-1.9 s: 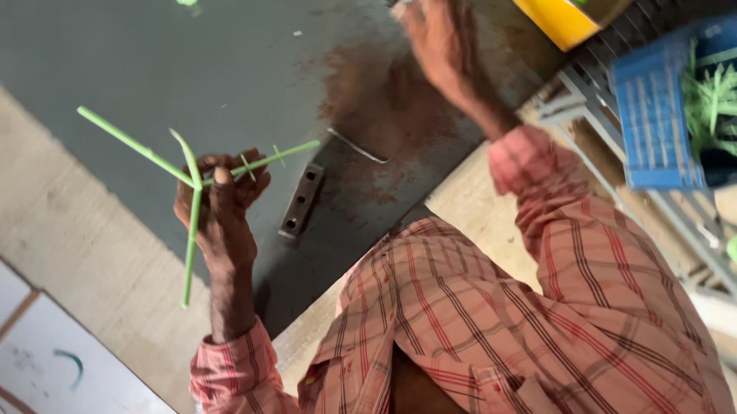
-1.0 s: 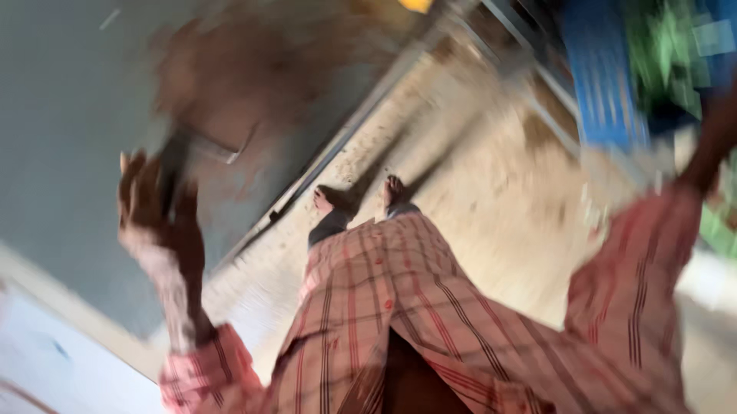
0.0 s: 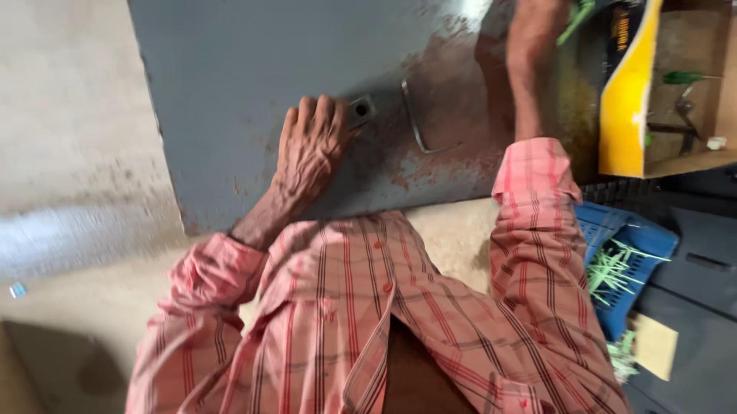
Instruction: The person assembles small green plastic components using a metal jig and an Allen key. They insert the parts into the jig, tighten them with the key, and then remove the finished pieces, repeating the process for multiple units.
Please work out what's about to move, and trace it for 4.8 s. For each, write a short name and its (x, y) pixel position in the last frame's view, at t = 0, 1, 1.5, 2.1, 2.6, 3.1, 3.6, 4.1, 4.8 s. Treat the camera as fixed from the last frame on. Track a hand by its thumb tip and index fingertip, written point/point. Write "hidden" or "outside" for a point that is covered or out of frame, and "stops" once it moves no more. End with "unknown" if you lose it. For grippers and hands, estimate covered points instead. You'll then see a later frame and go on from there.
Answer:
metal jig block with three holes: (351, 114) (331, 153) (312, 151) (308, 158) (302, 167) (316, 170) (318, 172) (318, 173) (352, 138)
L-shaped Allen key: (415, 127) (415, 127) (415, 127) (431, 119) (402, 137) (365, 135) (368, 139) (370, 138) (400, 132)
small green plastic component: hidden (364, 123) (330, 117) (319, 118) (314, 130) (325, 139) (330, 141) (330, 143) (375, 146)
short metal core pin: hidden (378, 124) (334, 117) (313, 117) (308, 132) (322, 143) (326, 145) (327, 147) (381, 154)
left hand: (362, 131)/(347, 99) (330, 137)/(356, 123) (307, 127)/(340, 123) (300, 118)/(352, 132) (289, 125)/(346, 149) (301, 137)/(354, 158) (306, 138)/(353, 161) (304, 141)/(352, 161) (363, 147)/(342, 130)

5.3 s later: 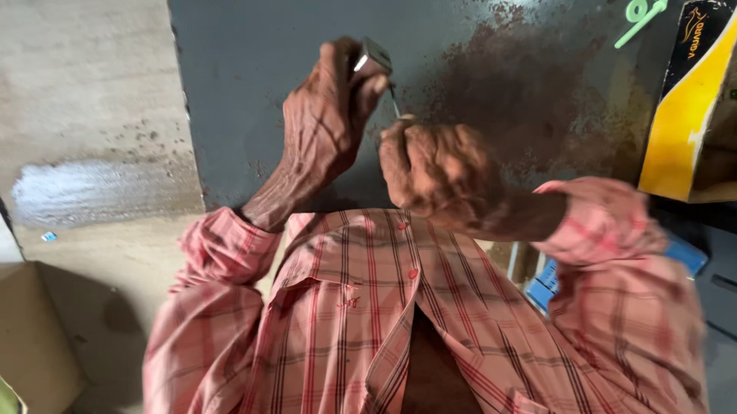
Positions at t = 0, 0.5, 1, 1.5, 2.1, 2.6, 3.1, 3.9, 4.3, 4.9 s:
metal jig block with three holes: (366, 66) (352, 59) (362, 75) (382, 80) (360, 44) (369, 56) (391, 62) (372, 54) (387, 63) (387, 61)
L-shaped Allen key: (396, 109) (384, 123) (403, 21) (426, 25) (385, 127) (418, 90) (443, 61) (390, 116) (454, 35) (441, 41)
small green plastic component: hidden hidden hidden hidden (375, 53) (386, 70) (405, 73) (387, 60) (401, 72) (401, 64)
short metal core pin: (389, 85) (378, 68) (383, 85) (411, 96) (387, 59) (399, 80) (416, 81) (401, 65) (413, 82) (414, 74)
left hand: (378, 77)/(350, 63) (364, 67)/(333, 40) (364, 74)/(348, 66) (385, 86)/(380, 73) (357, 35)/(368, 53) (366, 55)/(379, 69) (379, 47)/(391, 66) (369, 43)/(377, 65) (386, 52)/(388, 72) (381, 46)/(387, 70)
right hand: (402, 120)/(405, 116) (388, 153)/(380, 164) (453, 22)/(450, 29) (435, 22)/(439, 12) (399, 126)/(406, 117) (435, 93)/(435, 98) (461, 79)/(458, 81) (411, 150)/(413, 150) (495, 55)/(491, 42) (468, 71)/(471, 73)

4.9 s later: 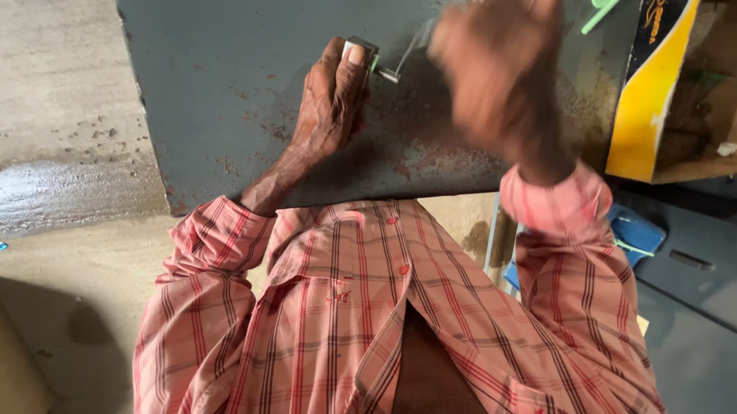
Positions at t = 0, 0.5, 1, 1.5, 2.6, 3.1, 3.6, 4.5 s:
metal jig block with three holes: (360, 61) (362, 60) (349, 68) (357, 70) (330, 60) (348, 84) (350, 92) (360, 136)
L-shaped Allen key: (415, 41) (424, 24) (394, 108) (398, 59) (472, 47) stops
small green plastic component: (374, 64) (376, 65) (361, 62) (368, 67) (350, 55) (363, 72) (366, 80) (377, 104)
short metal core pin: (388, 75) (393, 74) (378, 65) (384, 78) (373, 48) hidden hidden hidden
left hand: (354, 45)/(360, 70) (357, 45)/(363, 71) (338, 45)/(355, 66) (347, 47)/(364, 62) (367, 66)/(345, 55) (356, 76)/(350, 68) (359, 76)/(359, 73) (350, 103)/(376, 114)
right hand: (441, 72)/(444, 74) (481, 21)/(479, 28) (425, 134)/(419, 133) (429, 31)/(440, 15) (392, 59)/(381, 52) unknown

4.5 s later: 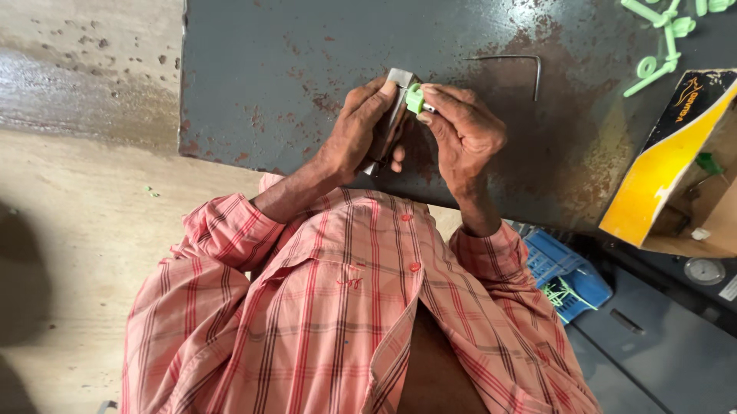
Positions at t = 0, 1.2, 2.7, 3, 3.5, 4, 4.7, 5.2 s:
metal jig block with three holes: (388, 118) (405, 114) (402, 94) (394, 113) (405, 115) (392, 120) (372, 104) (372, 99)
L-shaped Allen key: (518, 56) (518, 56) (518, 56) (518, 56) (518, 56) (504, 73) (429, 102) (406, 90)
small green plastic component: (415, 103) hidden (611, 53) (434, 97) (424, 90) (411, 87) (384, 62) (380, 57)
short metal core pin: (428, 108) hidden (623, 65) (449, 100) (433, 95) (414, 88) (382, 57) (377, 50)
left hand: (388, 82)/(409, 100) (404, 88)/(424, 88) (399, 73)/(409, 89) (393, 77)/(409, 80) (409, 78)/(425, 83) (397, 65)/(418, 92) (361, 49)/(408, 88) (357, 50)/(395, 88)
right hand: (421, 107)/(431, 87) (439, 102)/(445, 82) (613, 58)/(636, 37) (444, 100)/(445, 83) (423, 97)/(437, 82) (526, 74)/(528, 69) (455, 110)/(460, 89) (419, 113)/(425, 103)

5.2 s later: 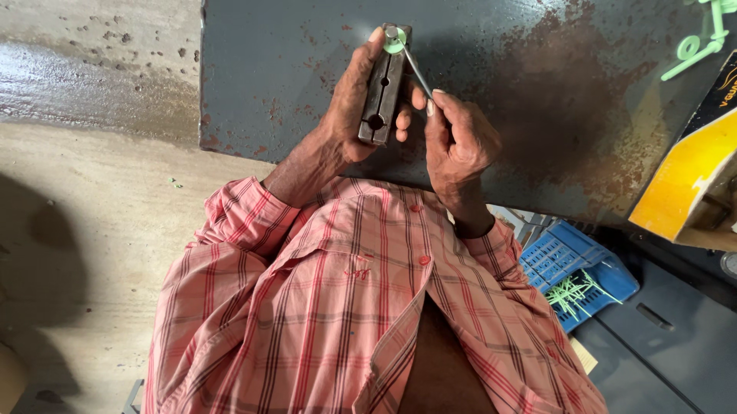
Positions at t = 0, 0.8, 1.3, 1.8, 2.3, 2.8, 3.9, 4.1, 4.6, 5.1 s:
metal jig block with three holes: (385, 85) (391, 85) (398, 94) (426, 64) (423, 49) (422, 50) (445, 29) (445, 19) (448, 25) (457, 29)
L-shaped Allen key: (420, 77) (427, 81) (427, 104) (438, 102) (480, 40) (473, 31) (505, 36) (428, 90) (448, 101) (477, 88)
small green plastic component: (394, 41) (402, 41) (413, 52) (443, 77) (440, 69) (437, 62) (461, 49) (459, 33) (464, 38) (471, 44)
short metal core pin: (391, 33) (400, 34) (415, 54) (447, 90) (441, 72) (441, 77) (462, 67) (464, 50) (469, 55) (476, 62)
left hand: (371, 34)/(408, 75) (376, 36)/(410, 73) (394, 46)/(407, 63) (435, 85)/(423, 64) (429, 68)/(411, 40) (446, 62)/(420, 37) (456, 44)/(444, 37) (468, 30)/(440, 23) (469, 37)/(435, 41) (471, 40)/(442, 47)
right hand: (432, 102)/(440, 91) (438, 103)/(445, 91) (432, 147)/(438, 114) (439, 111)/(444, 110) (495, 81)/(509, 87) (477, 53)/(468, 57) (520, 76)/(523, 77) (424, 144)/(429, 141) (426, 151)/(432, 146) (480, 112)/(485, 108)

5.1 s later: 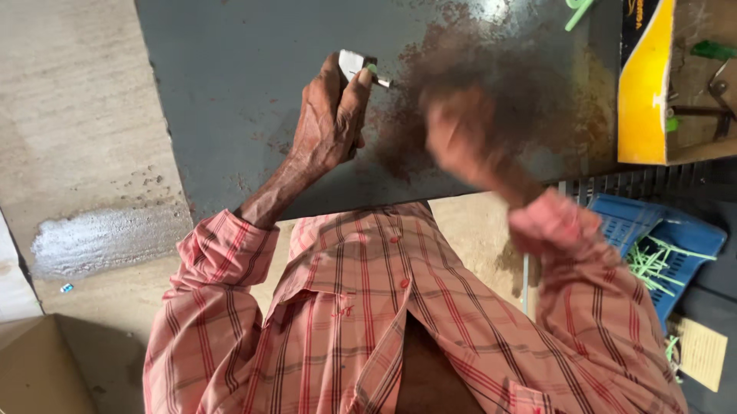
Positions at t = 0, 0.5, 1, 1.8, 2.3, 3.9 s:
metal jig block with three holes: (355, 68) (364, 71) (348, 80) (371, 99) (384, 104) (382, 97)
L-shaped Allen key: (406, 99) (428, 78) (449, 60) (435, 47) stops
small green plastic component: (372, 72) (380, 79) (364, 79) (387, 103) (397, 111) (390, 105)
short metal core pin: (383, 83) (390, 88) (375, 87) (401, 111) (409, 118) hidden
left hand: (364, 72)/(355, 85) (371, 76)/(362, 87) (352, 79)/(351, 89) (384, 111)/(362, 87) (393, 120)/(372, 89) (380, 109)/(375, 83)
right hand: (413, 117)/(414, 112) (453, 71)/(446, 68) (484, 43)/(486, 48) (412, 111)/(402, 108) (422, 110)/(402, 115) (390, 118)/(389, 108)

